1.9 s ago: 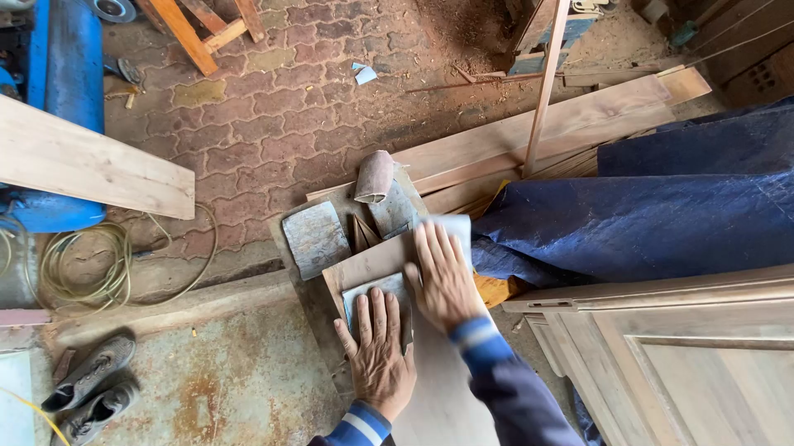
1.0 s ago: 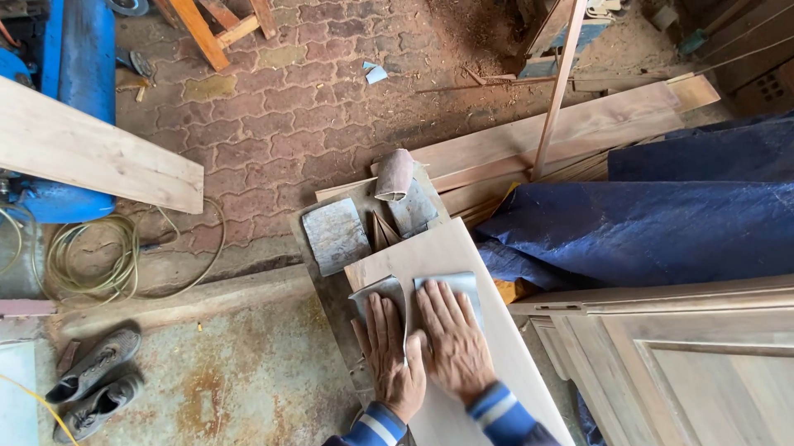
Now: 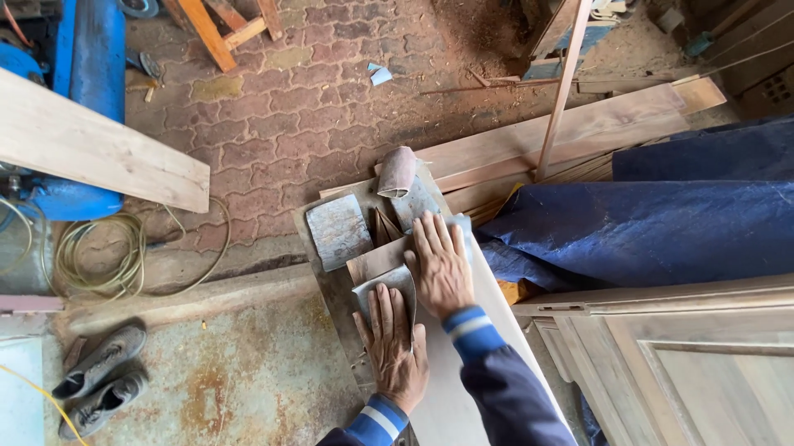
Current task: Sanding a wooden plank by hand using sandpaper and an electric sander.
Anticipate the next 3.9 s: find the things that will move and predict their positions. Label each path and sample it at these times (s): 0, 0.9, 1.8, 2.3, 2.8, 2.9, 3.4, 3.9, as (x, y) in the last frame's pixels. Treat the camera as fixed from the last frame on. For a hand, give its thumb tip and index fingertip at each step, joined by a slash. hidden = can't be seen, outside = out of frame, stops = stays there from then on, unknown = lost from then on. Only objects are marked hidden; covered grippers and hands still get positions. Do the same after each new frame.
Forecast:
grey sandpaper sheet with curled edge: (385, 301) (390, 299) (398, 300) (399, 297) (393, 289) (395, 287) (502, 422) outside
folded blue-grey sandpaper sheet: (443, 243) (459, 241) (473, 245) (475, 252) (519, 357) (504, 310) outside outside
left hand: (418, 325)/(392, 291) (426, 325)/(400, 290) (433, 335)/(405, 288) (434, 323)/(407, 281) (430, 319)/(405, 276) (431, 311)/(407, 276) outside/(520, 412) outside
right hand: (409, 253)/(418, 220) (422, 256)/(436, 221) (459, 249)/(474, 216) (461, 251)/(484, 222) (498, 360)/(533, 326) (488, 306)/(518, 281) outside outside

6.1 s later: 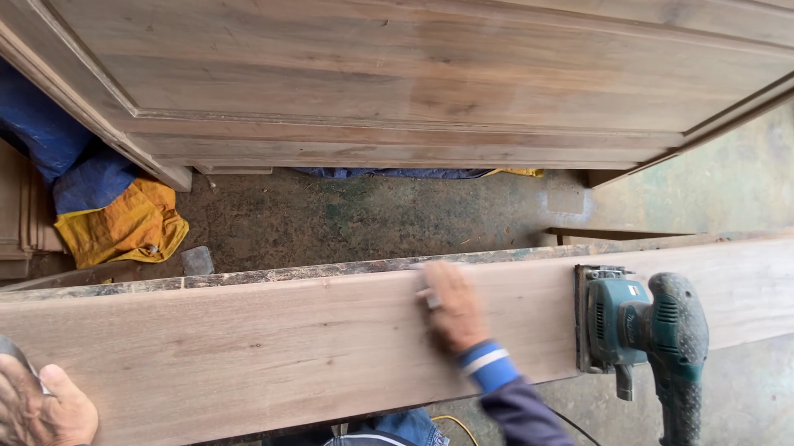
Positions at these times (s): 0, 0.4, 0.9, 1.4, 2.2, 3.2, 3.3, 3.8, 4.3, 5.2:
grey sandpaper sheet with curled edge: hidden outside (9, 382) (103, 430) outside outside outside outside outside outside
folded blue-grey sandpaper sheet: (434, 286) (374, 299) (482, 318) (327, 296) outside (251, 321) (104, 349) outside (185, 394) outside
right hand: (442, 290)/(443, 262) (371, 303)/(375, 280) (451, 345)/(459, 317) (304, 323)/(288, 305) outside (251, 347)/(233, 334) (116, 383)/(87, 362) outside (163, 391)/(188, 373) outside

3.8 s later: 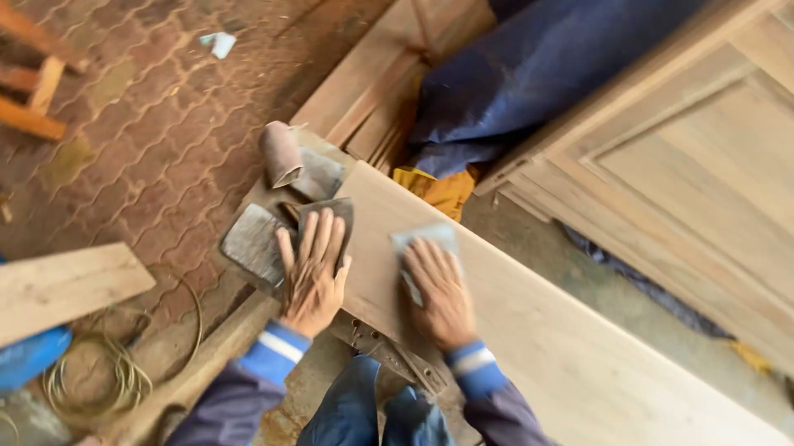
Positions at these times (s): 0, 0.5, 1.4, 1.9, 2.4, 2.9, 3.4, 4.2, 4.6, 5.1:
grey sandpaper sheet with curled edge: (324, 230) (364, 205) (410, 187) (407, 184) (409, 184) (412, 183) (350, 227) (399, 241) (431, 276) (421, 304)
folded blue-grey sandpaper sheet: (426, 256) (635, 428) (379, 288) (392, 285) (386, 265) (457, 283) (564, 383) (561, 380) (567, 378) (567, 382)
left hand: (342, 253)/(329, 216) (378, 240)/(387, 199) (398, 215)/(424, 199) (397, 205)/(421, 195) (397, 198)/(420, 197) (401, 186)/(423, 192) (331, 254)/(370, 237) (383, 264)/(418, 252) (409, 292)/(444, 282) (396, 310)/(435, 317)
right hand: (416, 288)/(409, 249) (607, 410)/(627, 408) (341, 302)/(373, 274) (358, 291)/(387, 263) (352, 272)/(378, 240) (425, 275)/(455, 256) (537, 365)/(557, 360) (537, 361)/(561, 361) stops

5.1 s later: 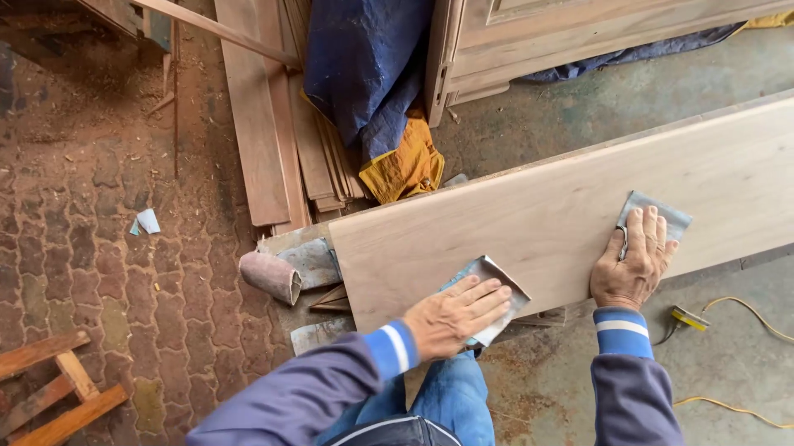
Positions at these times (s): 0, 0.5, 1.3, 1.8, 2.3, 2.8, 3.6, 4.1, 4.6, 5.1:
grey sandpaper sheet with curled edge: (484, 299) (482, 310) (396, 328) (427, 332) (394, 332) (393, 287) (367, 208) (363, 206) (368, 277) (452, 317)
folded blue-grey sandpaper sheet: (651, 224) (651, 223) (651, 221) (650, 220) (650, 219) (654, 220) (622, 230) (543, 224) (482, 248) (430, 233)
left hand: (471, 323)/(505, 298) (461, 338)/(495, 313) (390, 347)/(419, 324) (422, 352)/(451, 329) (399, 349)/(418, 325) (396, 313)/(418, 284) (365, 231)/(375, 203) (358, 220)/(371, 197) (389, 307)/(381, 263) (475, 313)/(448, 299)
right hand: (616, 232)/(634, 210) (615, 231)/(634, 209) (616, 227)/(635, 207) (615, 229)/(633, 209) (615, 228)/(632, 206) (620, 227)/(637, 207) (566, 239)/(579, 225) (521, 239)/(524, 215) (493, 288)/(464, 250) (448, 256)/(415, 247)

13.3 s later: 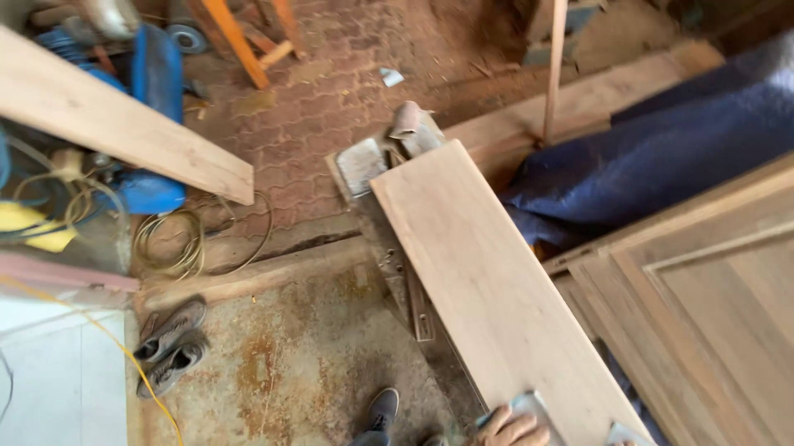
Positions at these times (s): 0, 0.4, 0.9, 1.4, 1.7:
grey sandpaper sheet with curled edge: (519, 419) (496, 439) (422, 414) (359, 392) (345, 304)
folded blue-grey sandpaper sheet: hidden (585, 419) (541, 348) (532, 389) (439, 264)
left hand: (524, 432)/(529, 415) outside/(514, 441) unknown

